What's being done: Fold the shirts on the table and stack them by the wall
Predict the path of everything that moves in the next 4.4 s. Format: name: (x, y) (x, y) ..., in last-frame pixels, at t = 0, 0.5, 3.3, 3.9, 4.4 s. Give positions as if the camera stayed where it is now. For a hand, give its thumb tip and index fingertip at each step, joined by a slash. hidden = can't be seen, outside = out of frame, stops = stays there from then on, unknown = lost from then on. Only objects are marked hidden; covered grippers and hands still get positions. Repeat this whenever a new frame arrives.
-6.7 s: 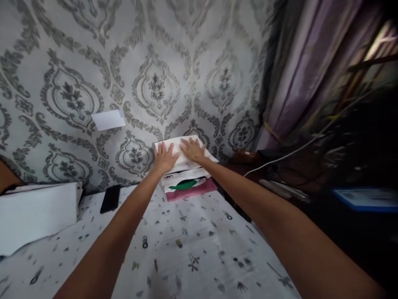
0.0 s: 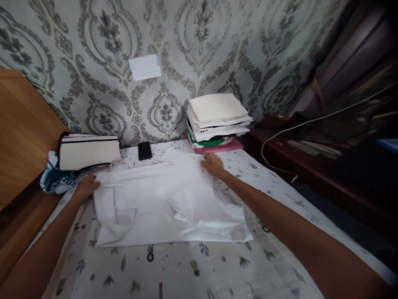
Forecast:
white T-shirt: (167, 202) (160, 204) (175, 232) (181, 224) (184, 231)
left hand: (102, 182)/(100, 181) (125, 229)/(130, 215) (134, 195)/(134, 190) (217, 170)/(221, 170) (219, 216)/(218, 199)
right hand: (203, 162)/(202, 161) (209, 212)/(207, 201) (260, 225)/(266, 232) (263, 220)/(274, 226) (279, 255)/(265, 226)

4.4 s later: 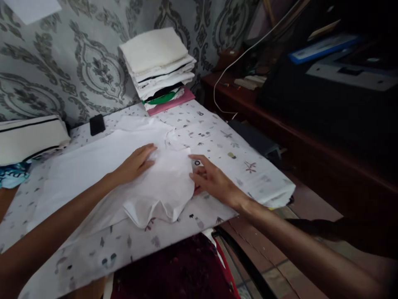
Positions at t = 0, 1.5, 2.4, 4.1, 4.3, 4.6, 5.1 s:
white T-shirt: (115, 179) (109, 192) (114, 190) (101, 190) (110, 188) (113, 186) (114, 178)
left hand: (154, 161)/(158, 148) (52, 240)/(56, 241) (90, 174)/(84, 164) unknown

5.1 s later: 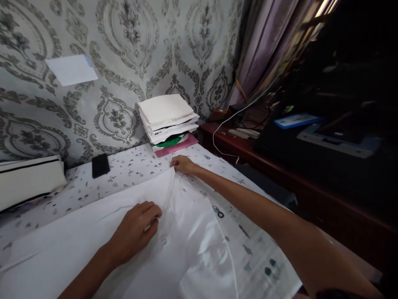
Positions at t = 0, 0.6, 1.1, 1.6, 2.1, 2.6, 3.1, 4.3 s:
white T-shirt: (121, 245) (129, 267) (106, 284) (107, 284) (123, 261) (127, 265) (127, 272) (120, 281)
left hand: (153, 219)/(157, 223) (122, 230)/(128, 228) outside/(16, 253) unknown
right hand: (176, 168)/(171, 167) (175, 174)/(170, 170) (169, 212)/(162, 222) (167, 198)/(163, 198) (177, 167)/(176, 168) (161, 175)/(160, 170) (155, 188)/(157, 175) (178, 208)/(173, 211)

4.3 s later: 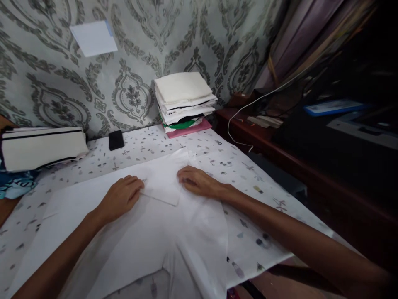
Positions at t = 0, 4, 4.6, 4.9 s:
white T-shirt: (134, 224) (123, 198) (135, 194) (138, 194)
right hand: (185, 180)/(181, 183) (206, 181)/(207, 184) (213, 185)/(207, 177) (216, 190)/(209, 175)

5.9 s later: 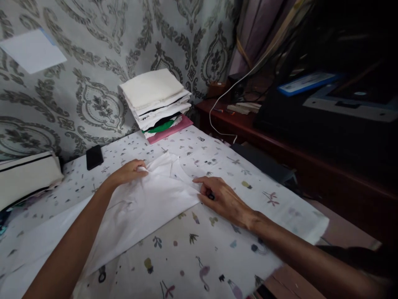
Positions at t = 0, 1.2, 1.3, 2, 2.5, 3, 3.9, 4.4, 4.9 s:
white T-shirt: (112, 218) (116, 212) (116, 211) (118, 217) (111, 223) (100, 228) (114, 220) (103, 228) (114, 221)
left hand: (147, 172)/(145, 172) (133, 177)/(132, 181) (133, 177)/(131, 181) (156, 188)/(159, 185) (164, 196)/(167, 185) (150, 191)/(152, 177) (83, 248)/(81, 223) (19, 261)/(21, 242) (29, 233)/(33, 230)
right hand: (199, 192)/(192, 184) (198, 190)/(191, 188) (199, 190)/(191, 186) (206, 197)/(204, 200) (210, 197)/(205, 197) (145, 190)/(137, 186) (134, 186)/(135, 177) (121, 193)/(120, 185) outside

